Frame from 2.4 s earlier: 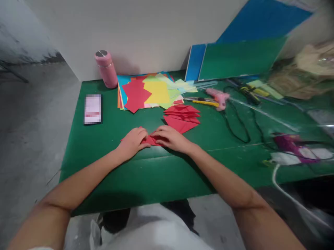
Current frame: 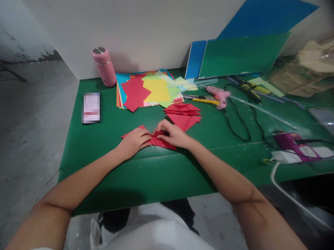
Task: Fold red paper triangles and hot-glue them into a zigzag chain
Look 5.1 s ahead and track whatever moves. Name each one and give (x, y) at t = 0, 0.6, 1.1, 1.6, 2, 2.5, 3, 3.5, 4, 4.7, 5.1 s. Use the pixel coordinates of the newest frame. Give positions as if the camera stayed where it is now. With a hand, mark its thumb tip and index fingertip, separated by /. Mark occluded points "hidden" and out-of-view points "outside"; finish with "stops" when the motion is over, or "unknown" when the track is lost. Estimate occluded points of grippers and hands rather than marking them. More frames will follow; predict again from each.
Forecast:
pink hot glue gun: (220, 95) (220, 95) (220, 95) (220, 95) (220, 95) (220, 95) (221, 94) (231, 85) (258, 82) (181, 126) (171, 131)
left hand: (152, 143)/(151, 140) (152, 143)/(151, 141) (150, 145)/(153, 143) (153, 152)/(154, 143) (152, 152)/(154, 142) (152, 147)/(156, 140) (155, 143)/(153, 143) (150, 139)/(154, 142) stops
right hand: (158, 137)/(159, 131) (158, 137)/(158, 131) (156, 139)/(153, 132) (156, 140)/(153, 138) (157, 140)/(153, 138) (213, 97)/(212, 96) (219, 99)/(220, 105) (225, 93)/(222, 96) (231, 97)/(236, 96) (177, 135)/(192, 137) (168, 139)/(183, 138)

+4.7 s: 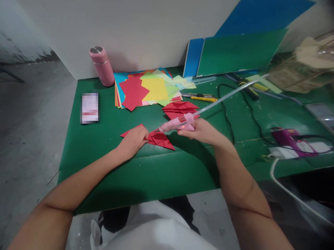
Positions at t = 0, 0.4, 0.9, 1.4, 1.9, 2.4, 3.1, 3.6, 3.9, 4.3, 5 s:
pink hot glue gun: (178, 124) (170, 129) (168, 129) (171, 130) (171, 129) (181, 117) (182, 116) (186, 113) (184, 117) (188, 115) (203, 123)
folded red paper triangle: (131, 132) (131, 131) (131, 131) (128, 133) (128, 133) (126, 133) (124, 134) (131, 131) (131, 130) (130, 130) (119, 129)
folded red paper triangle: (160, 140) (160, 141) (160, 142) (160, 142) (160, 141) (160, 139) (159, 139) (160, 139) (160, 139) (158, 134) (153, 130)
left hand: (148, 138)/(146, 140) (148, 138)/(144, 141) (149, 138)/(144, 141) (148, 138)/(145, 141) (148, 140)/(147, 138) (148, 139)/(149, 134) (148, 139)/(144, 138) (151, 143)/(146, 138) (150, 143)/(148, 137) (150, 140)/(146, 136) (146, 133)/(140, 133)
right hand: (176, 133)/(190, 135) (167, 137)/(182, 136) (166, 137)/(182, 135) (168, 138)/(184, 136) (171, 133)/(176, 134) (186, 118)/(184, 126) (181, 122)/(183, 121) (185, 118)/(197, 122) (184, 121)/(195, 125) (188, 119)/(197, 124) (202, 126)/(208, 130)

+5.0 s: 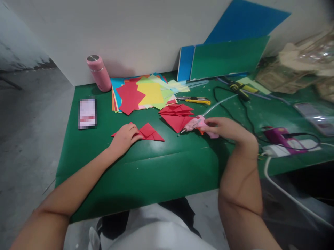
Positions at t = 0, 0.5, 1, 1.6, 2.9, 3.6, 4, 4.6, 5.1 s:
pink hot glue gun: (197, 124) (195, 122) (197, 123) (197, 123) (197, 123) (197, 123) (197, 123) (196, 122) (204, 115)
folded red paper triangle: (117, 133) (116, 133) (117, 134) (117, 133) (119, 131) (120, 130) (125, 131) stops
left hand: (143, 136)/(138, 136) (140, 135)/(135, 136) (140, 136)/(136, 136) (140, 135)/(136, 137) (140, 136)/(140, 134) (140, 135)/(138, 137) (140, 139)/(144, 135) (137, 138)/(144, 138) (146, 135)/(141, 136)
right hand: (197, 128)/(203, 131) (197, 125)/(202, 127) (185, 140)/(180, 137) (183, 142)/(179, 141) (202, 198)/(189, 199) (146, 151)/(145, 154) unknown

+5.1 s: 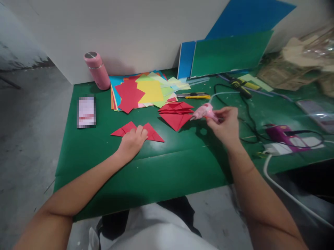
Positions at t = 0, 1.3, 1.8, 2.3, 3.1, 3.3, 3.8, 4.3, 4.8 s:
pink hot glue gun: (205, 112) (180, 96) stops
folded red paper triangle: hidden (173, 108) (173, 109) (178, 106) (172, 120) (169, 122) (162, 130) (162, 136) (163, 139)
left hand: (146, 134)/(140, 135) (146, 133)/(147, 131) (139, 133)/(145, 130) (133, 138)/(139, 136) (146, 134)/(147, 129) (146, 135)/(145, 131) (146, 137)/(145, 133) (146, 137)/(146, 134) (148, 138)/(148, 135)
right hand: (205, 119)/(217, 113) (178, 107)/(175, 107) (175, 110)/(173, 106) (187, 104)/(183, 99) (178, 122)/(176, 116) (178, 124)/(176, 120) (167, 137)/(168, 136) (165, 135)/(159, 131) (165, 135)/(156, 134)

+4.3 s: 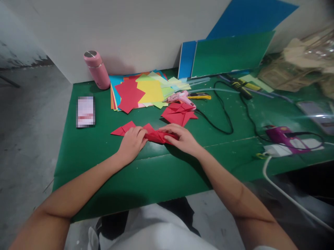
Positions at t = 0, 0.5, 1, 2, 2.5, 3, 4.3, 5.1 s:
pink hot glue gun: (181, 97) (181, 97) (181, 97) (181, 97) (181, 97) (181, 97) (190, 87) (170, 120)
folded red paper triangle: (162, 137) (163, 140) (163, 139) (164, 139) (164, 138) (163, 138) (169, 139) (169, 139)
left hand: (146, 138)/(146, 134) (148, 138)/(148, 135) (148, 138)/(148, 135) (160, 144)/(153, 142) (161, 144)/(153, 141) (160, 143)/(153, 141) (150, 138)/(153, 136) (148, 140)/(149, 138)
right hand: (165, 135)/(159, 131) (165, 135)/(156, 135) (166, 136)/(157, 135) (165, 137)/(156, 135) (165, 137)/(156, 135) (164, 138)/(157, 136) (193, 97)/(194, 96) (171, 125)/(180, 123)

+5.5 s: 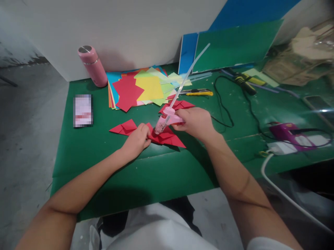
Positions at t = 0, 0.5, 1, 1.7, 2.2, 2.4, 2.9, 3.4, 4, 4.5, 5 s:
pink hot glue gun: (168, 119) (168, 121) (168, 120) (166, 123) (189, 100) (202, 84) (190, 93) (189, 95) stops
left hand: (147, 139)/(148, 137) (147, 139)/(148, 137) (147, 139)/(148, 137) (147, 139)/(148, 137) (149, 138)/(150, 136) (149, 138)/(150, 136) (150, 137)/(150, 138) (149, 137)/(151, 138) (154, 140)/(153, 138) (155, 141)/(154, 138) (150, 138)/(154, 134)
right hand: (173, 123)/(177, 119) (174, 122)/(178, 120) (174, 122)/(178, 119) (169, 129)/(172, 117) (191, 106)/(195, 97) (193, 101)/(207, 88) (192, 101)/(197, 97) (189, 104)/(188, 103) (166, 138)/(161, 135) (165, 139)/(162, 136) (162, 138)/(160, 136)

